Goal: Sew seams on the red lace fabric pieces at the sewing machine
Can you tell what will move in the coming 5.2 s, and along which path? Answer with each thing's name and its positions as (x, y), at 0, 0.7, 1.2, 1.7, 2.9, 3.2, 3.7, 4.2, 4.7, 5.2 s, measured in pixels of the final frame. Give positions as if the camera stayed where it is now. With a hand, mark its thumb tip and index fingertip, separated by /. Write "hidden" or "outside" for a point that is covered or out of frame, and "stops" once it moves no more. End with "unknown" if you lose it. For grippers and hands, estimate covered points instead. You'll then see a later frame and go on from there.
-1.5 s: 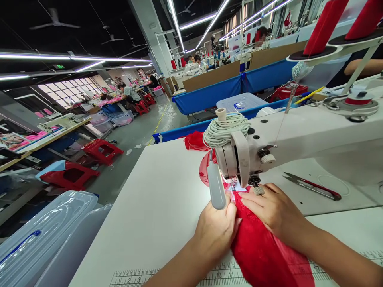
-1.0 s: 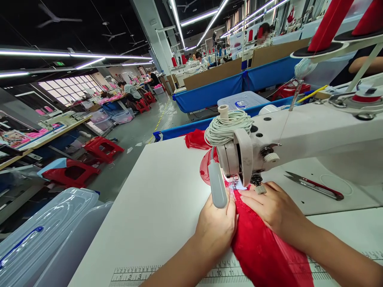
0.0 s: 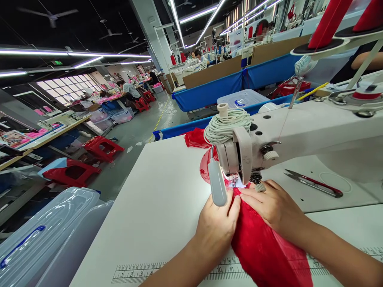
left hand: (231, 204)/(239, 197) (228, 203)/(236, 198) (228, 202)/(236, 201) (226, 202)/(234, 203) (241, 213)/(236, 215) (232, 208)/(234, 214) (226, 205)/(236, 198) (226, 203)/(235, 198) (227, 202)/(234, 196) (241, 218)/(235, 222)
right hand: (253, 196)/(242, 200) (254, 195)/(240, 197) (255, 197)/(242, 199) (254, 195)/(241, 198) (255, 200)/(242, 203) (257, 201)/(247, 209) (258, 201)/(245, 207) (258, 198)/(248, 207) (257, 196)/(245, 203) (254, 205)/(245, 211)

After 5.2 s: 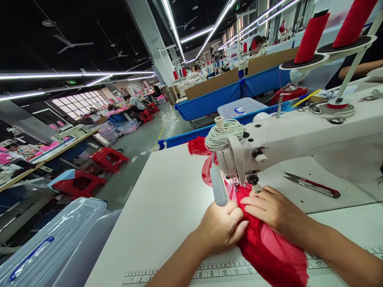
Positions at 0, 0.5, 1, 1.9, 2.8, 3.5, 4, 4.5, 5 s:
red lace fabric piece: (266, 243) (263, 241) (264, 238) (263, 236) (260, 236) (260, 235) (261, 235) (261, 231) (262, 230)
left hand: (243, 219)/(238, 224) (253, 228)/(242, 212) (260, 237)/(245, 205) (258, 234)/(241, 201) (253, 230)/(242, 206) (257, 238)/(243, 208) (257, 241)/(244, 207) (255, 236)/(240, 203) (257, 238)/(240, 222)
right hand: (254, 206)/(247, 213) (253, 207)/(252, 215) (258, 206)/(256, 216) (255, 200)/(254, 210) (260, 208)/(263, 221) (260, 210)/(257, 221) (259, 209)/(257, 219) (258, 206)/(256, 214) (256, 206)/(249, 211)

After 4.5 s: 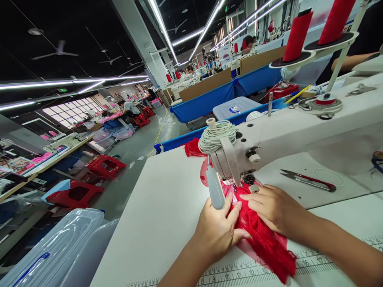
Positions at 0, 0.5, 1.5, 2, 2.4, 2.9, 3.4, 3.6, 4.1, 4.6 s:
red lace fabric piece: (261, 232) (262, 231) (260, 226) (257, 222) (256, 220) (256, 221) (259, 222) (257, 224) (256, 220) (261, 215)
left hand: (255, 238)/(239, 203) (257, 239)/(240, 223) (267, 250)/(243, 206) (262, 238)/(239, 200) (261, 238)/(239, 201) (250, 226)/(238, 203) (250, 227)/(244, 211) (242, 230)/(238, 236) (236, 213)/(242, 214) (229, 194)/(231, 205)
right hand: (257, 205)/(255, 214) (255, 206)/(249, 211) (258, 203)/(250, 209) (256, 200)/(250, 206) (257, 199)/(255, 207) (259, 199)/(248, 203) (262, 200)/(247, 202) (265, 207)/(254, 213) (260, 213)/(253, 214) (256, 194)/(258, 193)

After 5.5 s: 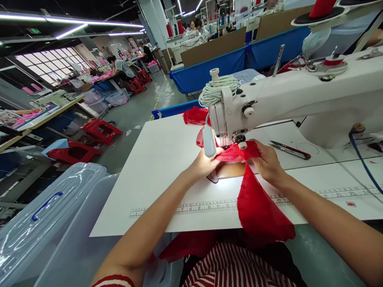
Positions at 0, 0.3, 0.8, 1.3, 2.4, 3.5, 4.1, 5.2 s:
red lace fabric piece: (245, 167) (244, 167) (243, 177) (241, 176) (239, 174) stops
right hand: (246, 152)/(243, 152) (244, 152)/(245, 157) (244, 165)/(236, 167) (249, 165)/(241, 171) (245, 168)/(232, 164) unknown

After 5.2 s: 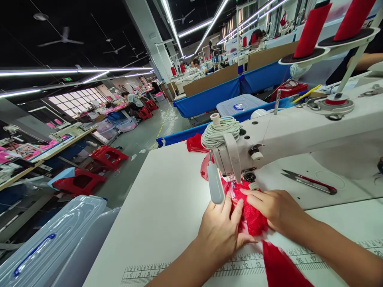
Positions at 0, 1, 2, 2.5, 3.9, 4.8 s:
red lace fabric piece: (253, 217) (251, 205) (268, 230) (266, 233) (259, 230) (256, 225)
left hand: (264, 245)/(241, 201) (229, 198)/(237, 200) (245, 202)/(243, 204) (244, 207)/(239, 208) (239, 207)/(238, 215) (232, 211)/(239, 205)
right hand: (258, 208)/(252, 208) (249, 203)/(251, 210) (247, 196)/(255, 201) (253, 193)/(269, 207) (263, 203)/(258, 212) (268, 206)/(255, 210)

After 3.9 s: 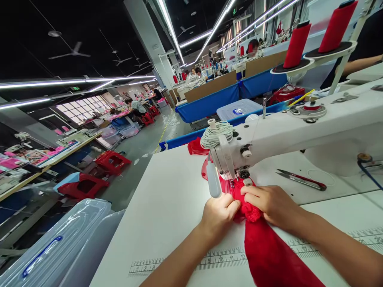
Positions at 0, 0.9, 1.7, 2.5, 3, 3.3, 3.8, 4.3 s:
left hand: (236, 203)/(235, 211) (230, 207)/(237, 202) (231, 205)/(239, 200) (226, 201)/(235, 194) (229, 203)/(236, 197) (230, 203)/(237, 197) (225, 202)/(234, 194) (227, 201)/(233, 200)
right hand: (259, 199)/(254, 207) (263, 202)/(252, 206) (263, 205)/(247, 204) (263, 202)/(247, 200) (263, 199)/(251, 202) (264, 198)/(252, 201) (262, 197)/(251, 199) (248, 201)/(241, 202)

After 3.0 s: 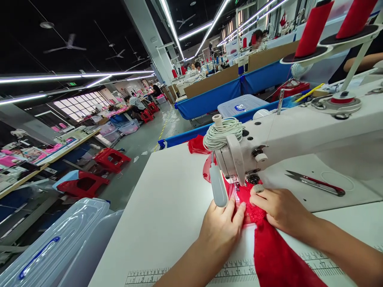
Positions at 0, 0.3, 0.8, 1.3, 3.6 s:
red lace fabric piece: (263, 230) (263, 231) (264, 229) (265, 235) (265, 239)
right hand: (272, 205)/(259, 208) (273, 204)/(261, 207) (271, 203)/(259, 204) (256, 207)/(248, 208) (255, 200)/(256, 203)

